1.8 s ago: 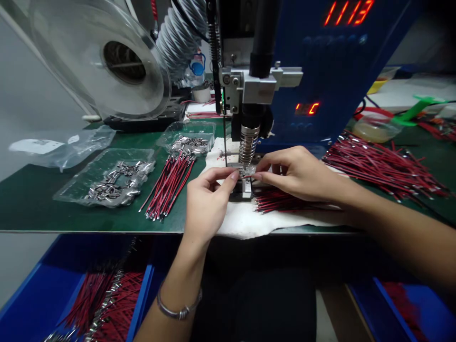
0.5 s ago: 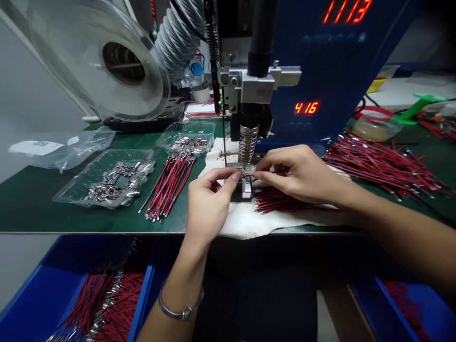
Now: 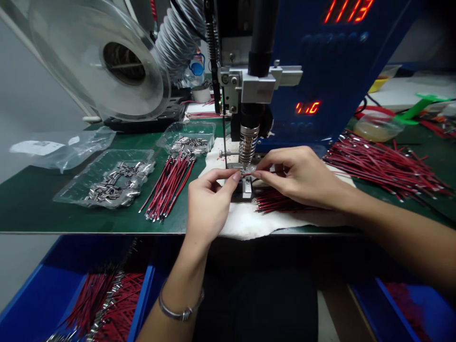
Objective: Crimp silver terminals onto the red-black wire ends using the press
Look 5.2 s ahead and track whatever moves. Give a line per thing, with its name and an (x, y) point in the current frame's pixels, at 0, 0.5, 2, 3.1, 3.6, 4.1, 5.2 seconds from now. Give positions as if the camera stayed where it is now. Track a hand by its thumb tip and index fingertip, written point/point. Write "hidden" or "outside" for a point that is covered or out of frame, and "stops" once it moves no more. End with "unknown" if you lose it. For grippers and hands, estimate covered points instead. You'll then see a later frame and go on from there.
left hand: (242, 175)/(240, 173) (242, 175)/(240, 173) (242, 175)/(238, 174) (240, 177)/(238, 177) (232, 171)/(234, 177) (232, 171)/(234, 180) (224, 168)/(228, 181)

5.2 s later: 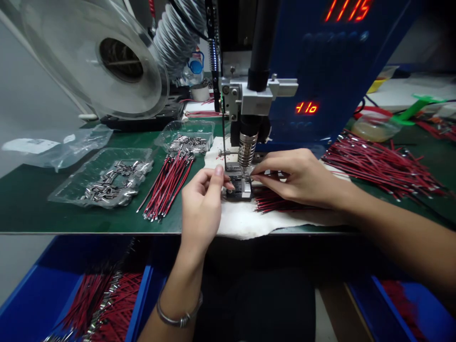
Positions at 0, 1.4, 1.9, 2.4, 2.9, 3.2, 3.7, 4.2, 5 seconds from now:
red-black wire pair: (269, 175) (167, 180) (168, 184) hidden hidden hidden hidden hidden hidden
red-black wire pair: hidden hidden hidden hidden (286, 186) (279, 178) (265, 174) stops
small silver terminal: (241, 177) (173, 155) (173, 161) hidden hidden hidden hidden hidden hidden
small silver terminal: hidden hidden hidden hidden hidden (125, 179) (225, 165) (240, 173) (242, 173)
left hand: (223, 168)/(228, 181) (174, 161)/(164, 164) (172, 169)/(162, 174) (122, 182)/(109, 182) (127, 185)/(122, 186) (122, 178)/(112, 178) (225, 165)/(225, 164) (239, 175)/(239, 168) (241, 173)/(238, 171)
right hand: (259, 179)/(253, 180) (270, 193)/(271, 191) (272, 194)/(271, 193) (275, 191)/(268, 197) (276, 187)/(270, 191) (274, 182)/(265, 184) (256, 177)/(252, 176) stops

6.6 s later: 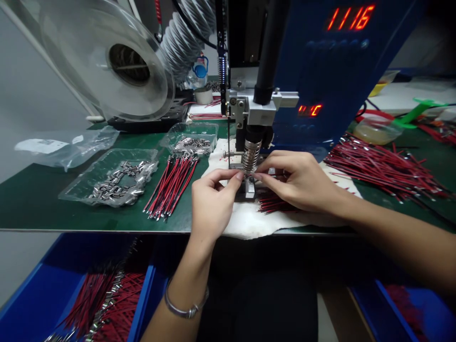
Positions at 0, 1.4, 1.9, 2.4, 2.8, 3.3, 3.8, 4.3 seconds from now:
red-black wire pair: (271, 178) (272, 177) (283, 174) (363, 169) (375, 162) hidden hidden hidden
red-black wire pair: hidden hidden hidden hidden hidden hidden (286, 185) (285, 176)
small silver terminal: (245, 175) (244, 175) (189, 129) (190, 138) hidden hidden hidden hidden
left hand: (244, 174)/(242, 174) (243, 174)/(242, 175) (189, 128)/(186, 131) (188, 137)/(185, 137) (131, 161)/(122, 160) (130, 188)/(123, 181) unknown
right hand: (260, 177)/(257, 177) (261, 179)/(255, 179) (271, 177)/(265, 178) (354, 168)/(341, 171) (363, 155)/(354, 156) (275, 184)/(271, 188) (279, 184)/(273, 188) (277, 180)/(272, 183)

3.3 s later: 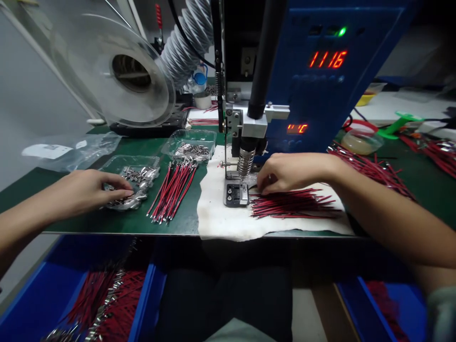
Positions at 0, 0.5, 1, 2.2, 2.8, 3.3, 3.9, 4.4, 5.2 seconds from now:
red-black wire pair: hidden (276, 193) (275, 186) (262, 185) stops
small silver terminal: hidden hidden (223, 175) (240, 184) stops
right hand: (266, 192)/(263, 195) (270, 193)/(265, 196) (267, 190)/(264, 192) (252, 185)/(251, 187) (254, 186)/(253, 188) (252, 185)/(250, 187) stops

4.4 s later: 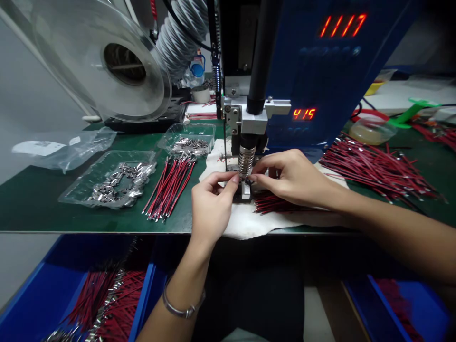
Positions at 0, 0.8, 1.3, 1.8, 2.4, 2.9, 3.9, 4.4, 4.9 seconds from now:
red-black wire pair: (266, 178) (267, 178) (266, 178) (267, 178) (267, 178) (268, 177) (268, 177) (267, 192) (202, 190)
small silver terminal: (241, 177) (241, 177) (241, 176) (241, 178) (240, 178) (241, 179) (241, 179) (245, 196) (195, 142)
left hand: (240, 177)/(239, 176) (241, 177)/(237, 176) (241, 177)/(237, 176) (240, 178)/(237, 179) (238, 175)/(235, 178) (235, 173)/(233, 178) (226, 169)/(229, 188) (242, 198)/(249, 204) (205, 176)/(205, 173)
right hand: (255, 177)/(252, 181) (254, 178)/(251, 180) (255, 178)/(251, 180) (258, 182)/(251, 184) (258, 181)/(254, 184) (258, 181)/(252, 184) (259, 181)/(255, 183) (264, 194)/(258, 192) (275, 187)/(275, 191)

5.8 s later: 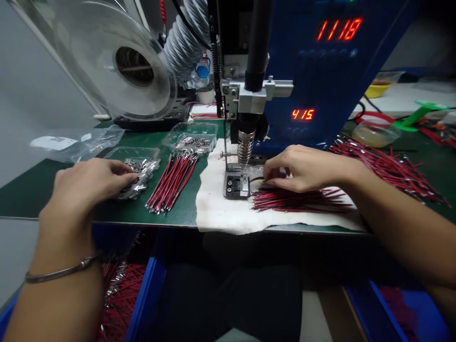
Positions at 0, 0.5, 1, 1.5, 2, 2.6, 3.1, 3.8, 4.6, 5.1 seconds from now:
red-black wire pair: (282, 186) (267, 177) stops
small silver terminal: hidden (141, 174) (226, 165) (236, 174) (239, 174) stops
left hand: (141, 173)/(131, 174) (144, 175)/(135, 176) (224, 166)/(224, 163) (237, 174)/(233, 172) (239, 174)/(236, 174) stops
right hand: (274, 183)/(270, 185) (254, 177)/(249, 177) (254, 179)/(248, 179) (253, 177)/(250, 179) (253, 176)/(250, 177) (253, 175)/(248, 177) (254, 175)/(249, 177) (253, 175)/(249, 178) (254, 177)/(248, 177) (255, 179)/(249, 180)

